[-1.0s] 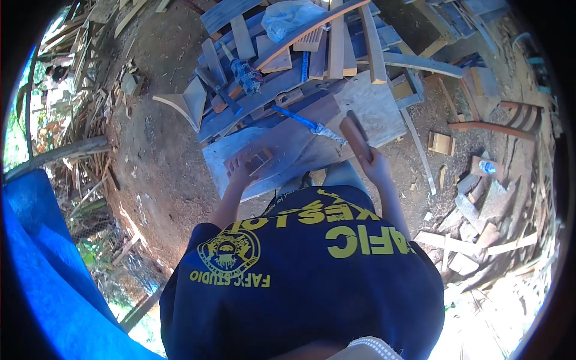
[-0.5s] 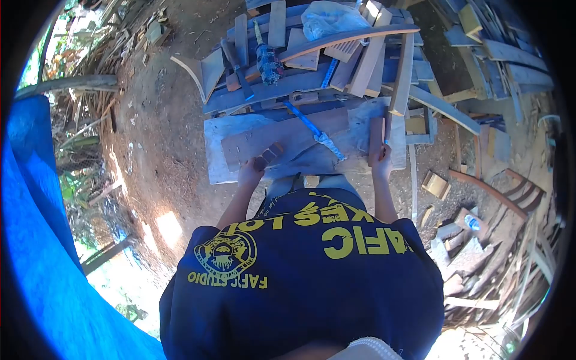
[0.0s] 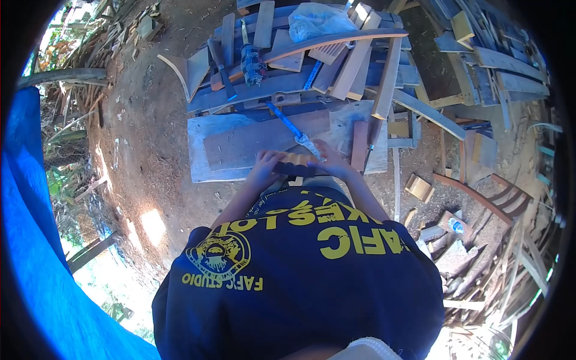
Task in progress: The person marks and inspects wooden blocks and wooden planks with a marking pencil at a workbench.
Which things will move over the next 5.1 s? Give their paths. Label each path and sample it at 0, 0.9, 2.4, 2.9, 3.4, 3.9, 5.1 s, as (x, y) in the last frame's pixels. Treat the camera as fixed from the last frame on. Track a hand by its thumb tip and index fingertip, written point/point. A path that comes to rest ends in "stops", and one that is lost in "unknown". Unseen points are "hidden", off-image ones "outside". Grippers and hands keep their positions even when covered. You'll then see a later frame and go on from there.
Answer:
bunch of small wooden blocks: (295, 165) (349, 118) (341, 129) stops
left hand: (281, 173)/(283, 155) (274, 178)/(276, 164) (226, 178)/(212, 167) (233, 169)/(220, 157) (233, 171)/(222, 157) (234, 171)/(219, 158) (205, 81)/(205, 81)
right hand: (308, 162)/(313, 144) (335, 135)/(356, 126) (275, 147)/(277, 124) (275, 151)/(275, 126) (280, 150)/(276, 124) (283, 148)/(277, 124) (320, 205)/(330, 199)

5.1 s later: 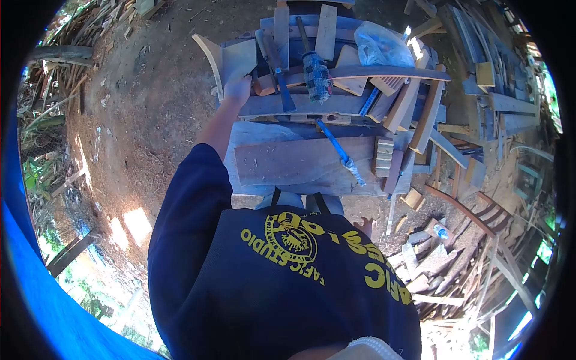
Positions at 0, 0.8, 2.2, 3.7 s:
square recessed wooden block: hidden (255, 72) (329, 174) (364, 205)
left hand: (249, 82)/(247, 80) (251, 75)/(249, 73) (329, 184)/(321, 158) (358, 218)/(373, 191)
right hand: (354, 223)/(361, 217) (352, 221)/(358, 217) (353, 212)/(361, 204) (365, 204)/(366, 191)

